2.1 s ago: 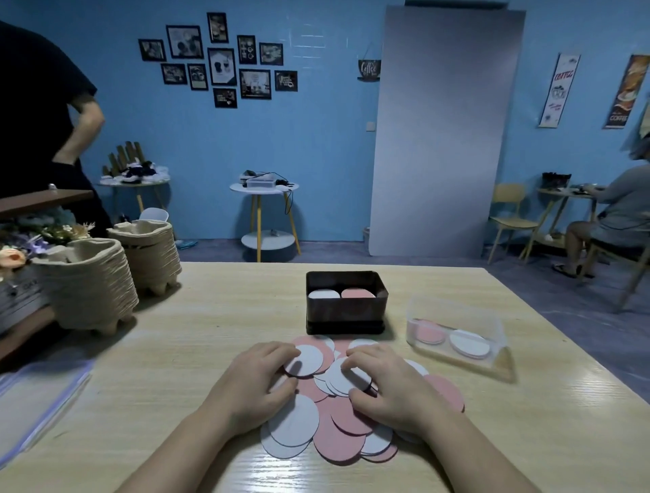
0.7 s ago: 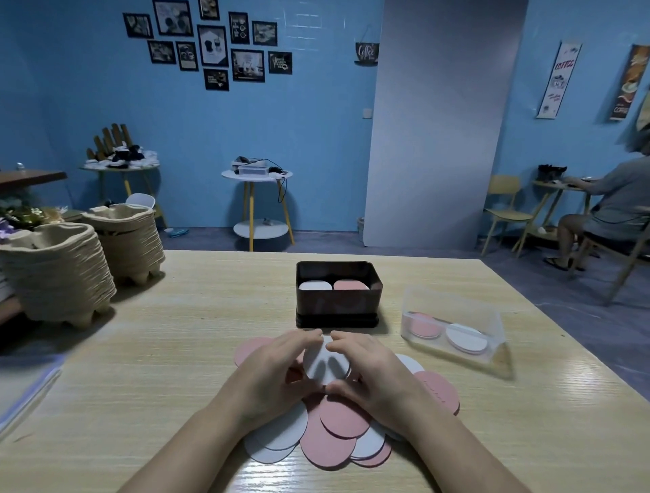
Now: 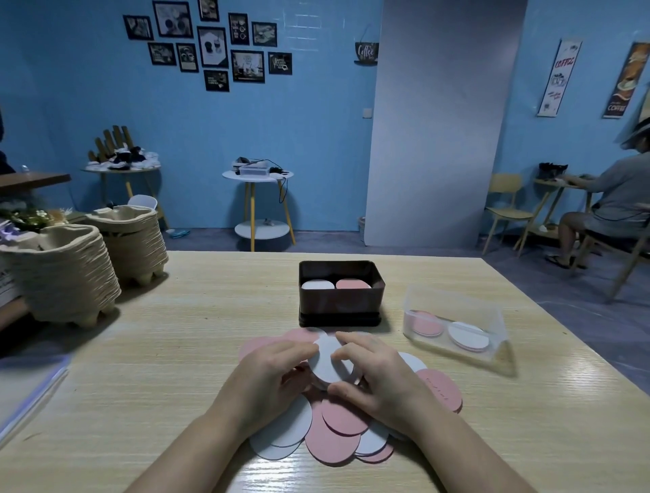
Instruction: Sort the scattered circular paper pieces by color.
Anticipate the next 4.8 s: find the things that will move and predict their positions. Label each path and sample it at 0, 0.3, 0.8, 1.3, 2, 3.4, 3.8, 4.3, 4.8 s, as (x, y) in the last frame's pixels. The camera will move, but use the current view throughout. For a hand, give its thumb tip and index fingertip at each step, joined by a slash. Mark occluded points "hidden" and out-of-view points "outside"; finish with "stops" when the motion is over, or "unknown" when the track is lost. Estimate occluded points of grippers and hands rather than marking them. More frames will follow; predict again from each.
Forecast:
stack of mostly white paper circles: (332, 361) (344, 350) (349, 352) (338, 360) (333, 359) (335, 394) (333, 388) stops
white paper circle: (285, 421) (285, 421) (285, 421) (285, 421) (285, 421) (317, 396) (333, 389) stops
white paper circle: (275, 441) (275, 441) (275, 441) (275, 441) (275, 441) hidden hidden hidden (275, 423)
left hand: (307, 376)/(317, 356) (312, 363)/(312, 338) (311, 368)/(307, 342) (322, 375)/(328, 348) (315, 376)/(319, 348) (322, 427)/(313, 382) (311, 420)/(315, 375) (309, 418)/(316, 379) (277, 451)/(278, 393)
right hand: (330, 387)/(337, 363) (343, 374)/(350, 355) (346, 377)/(357, 359) (327, 380)/(330, 345) (330, 386)/(335, 356) (332, 426)/(336, 387) (341, 420)/(345, 393) (337, 426)/(342, 394) (336, 425)/(344, 395)

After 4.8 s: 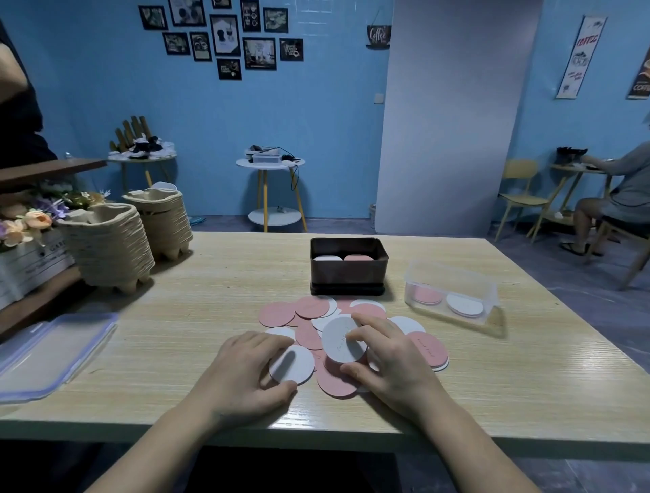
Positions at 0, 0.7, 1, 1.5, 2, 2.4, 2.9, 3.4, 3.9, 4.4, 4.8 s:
white paper circle: (291, 365) (326, 339) (338, 338) (344, 337) (343, 340) (337, 331) (339, 335) hidden hidden hidden hidden
white paper circle: (279, 336) hidden hidden hidden hidden (275, 343) (267, 343) (317, 337) (337, 334) stops
left hand: (293, 385)/(294, 343) (327, 361)/(324, 323) (333, 361)/(331, 324) (320, 357)/(326, 332) (313, 353)/(316, 324) (276, 354)/(273, 318) (274, 354)/(261, 320) (313, 356)/(308, 324) (329, 356)/(326, 315) (324, 357)/(325, 318) (325, 355)/(325, 321)
right hand: (343, 367)/(349, 344) (344, 364)/(346, 329) (343, 366)/(350, 347) (346, 364)/(353, 342) (343, 368)/(351, 345) (337, 356)/(347, 337) (337, 359)/(347, 341) (337, 359)/(344, 328) (340, 359)/(346, 338) stops

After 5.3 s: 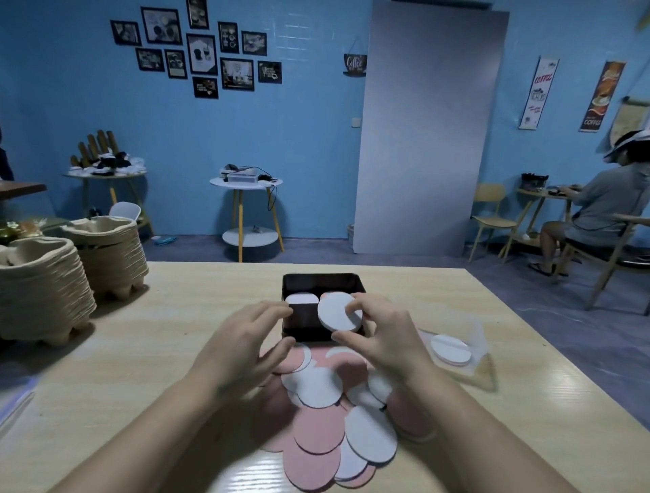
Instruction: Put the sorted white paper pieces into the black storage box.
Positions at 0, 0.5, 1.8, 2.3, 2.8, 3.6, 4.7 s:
stack of mostly white paper circles: (340, 312) (342, 277) (336, 293) (336, 291) (331, 289) (335, 285) (337, 282)
white paper circle: (340, 311) (342, 276) hidden hidden hidden hidden hidden
left hand: (289, 338)/(291, 313) (294, 319)/(296, 303) (320, 309)/(322, 302) (331, 299)/(322, 317) (323, 286)/(319, 311) (322, 275)/(326, 302) (311, 291)/(325, 275)
right hand: (335, 337)/(352, 319) (336, 291)/(350, 281) (348, 287)/(348, 294) (348, 290)/(345, 296) (350, 297)/(330, 300) (351, 296)/(346, 308) (331, 298)/(334, 268)

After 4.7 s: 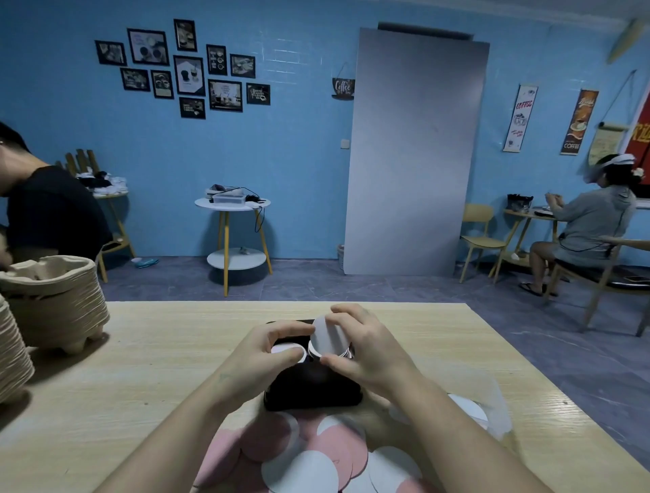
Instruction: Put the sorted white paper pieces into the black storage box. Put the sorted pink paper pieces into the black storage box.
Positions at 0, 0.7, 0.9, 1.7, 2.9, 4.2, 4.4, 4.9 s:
stack of mostly pink paper circles: hidden hidden hidden hidden (318, 468) (306, 467) (308, 471) (297, 475)
left hand: (299, 354)/(316, 331) (285, 376)/(301, 373) (284, 375)/(301, 369) (255, 490)/(266, 480) (261, 471)/(252, 449) outside/(292, 469) outside/(294, 469) outside/(203, 446)
right hand: (323, 360)/(325, 320) (317, 352)/(336, 343) (326, 347)/(335, 342) (311, 490)/(312, 471) outside/(327, 461) outside/(308, 456) outside/(311, 467) outside/(306, 475)

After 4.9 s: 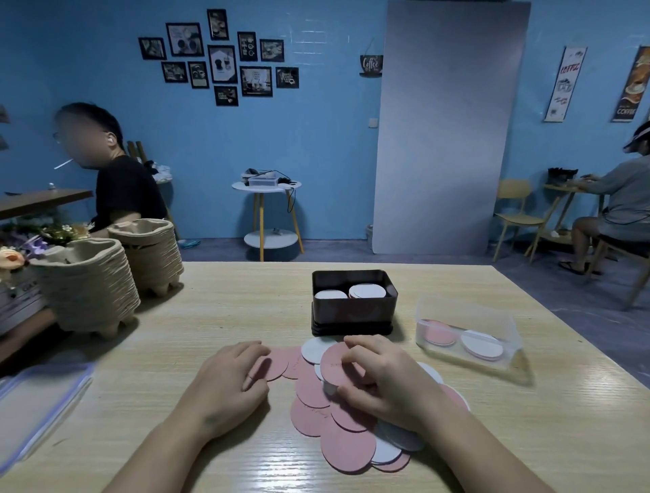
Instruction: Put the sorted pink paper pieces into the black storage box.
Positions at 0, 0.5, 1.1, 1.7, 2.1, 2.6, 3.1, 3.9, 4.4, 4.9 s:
stack of mostly pink paper circles: (343, 365) (342, 367) (348, 364) (339, 360) (339, 364) (371, 363) (447, 399) (438, 400) (441, 397) (477, 389)
pink paper circle: (266, 364) (270, 366) (320, 362) (339, 359) (339, 364) (372, 364) (454, 402) hidden hidden hidden
white paper circle: (400, 429) (400, 429) (400, 429) (400, 429) (400, 429) (400, 429) (403, 428) (425, 395) (437, 395) (474, 388)
left hand: (261, 380)/(270, 351) (273, 383)/(271, 342) (320, 385)/(317, 346) (315, 380)/(324, 360) (311, 380)/(324, 360) (344, 381)/(347, 352) (414, 458)/(409, 397) (433, 428)/(430, 371) (411, 412)/(418, 377) (423, 414)/(421, 384)
right hand: (338, 388)/(350, 368) (338, 390)/(346, 365) (334, 389)/(336, 346) (342, 384)/(345, 357) (336, 393)/(347, 370) (369, 389)/(381, 370) (443, 424)/(447, 397) (439, 436)/(434, 392) (443, 429)/(450, 404) (471, 418)/(483, 396)

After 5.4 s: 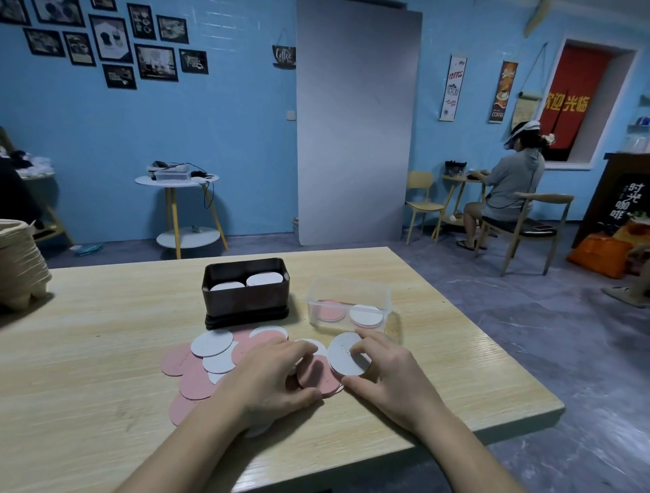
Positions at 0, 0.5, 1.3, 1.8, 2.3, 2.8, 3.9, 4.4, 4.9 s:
stack of mostly pink paper circles: (348, 355) (341, 355) (314, 358) (316, 359) (311, 358) (279, 296) (256, 271) stops
pink paper circle with writing: (319, 375) (305, 358) (314, 357) (316, 359) (311, 358) (279, 295) (256, 270) stops
left hand: (321, 391)/(318, 350) (304, 384)/(301, 346) (293, 383)/(300, 359) (296, 377)/(304, 362) (295, 373)/(303, 354) (218, 311)/(222, 297) (210, 301)/(215, 289) (231, 285)/(243, 282) (241, 275)/(248, 293)
right hand: (343, 380)/(353, 360) (336, 382)/(346, 360) (311, 384)/(319, 356) (312, 386)/(318, 358) (308, 383)/(319, 360) (278, 315)/(288, 300) (250, 270)/(270, 276) (266, 272)/(264, 276) (268, 273)/(267, 279)

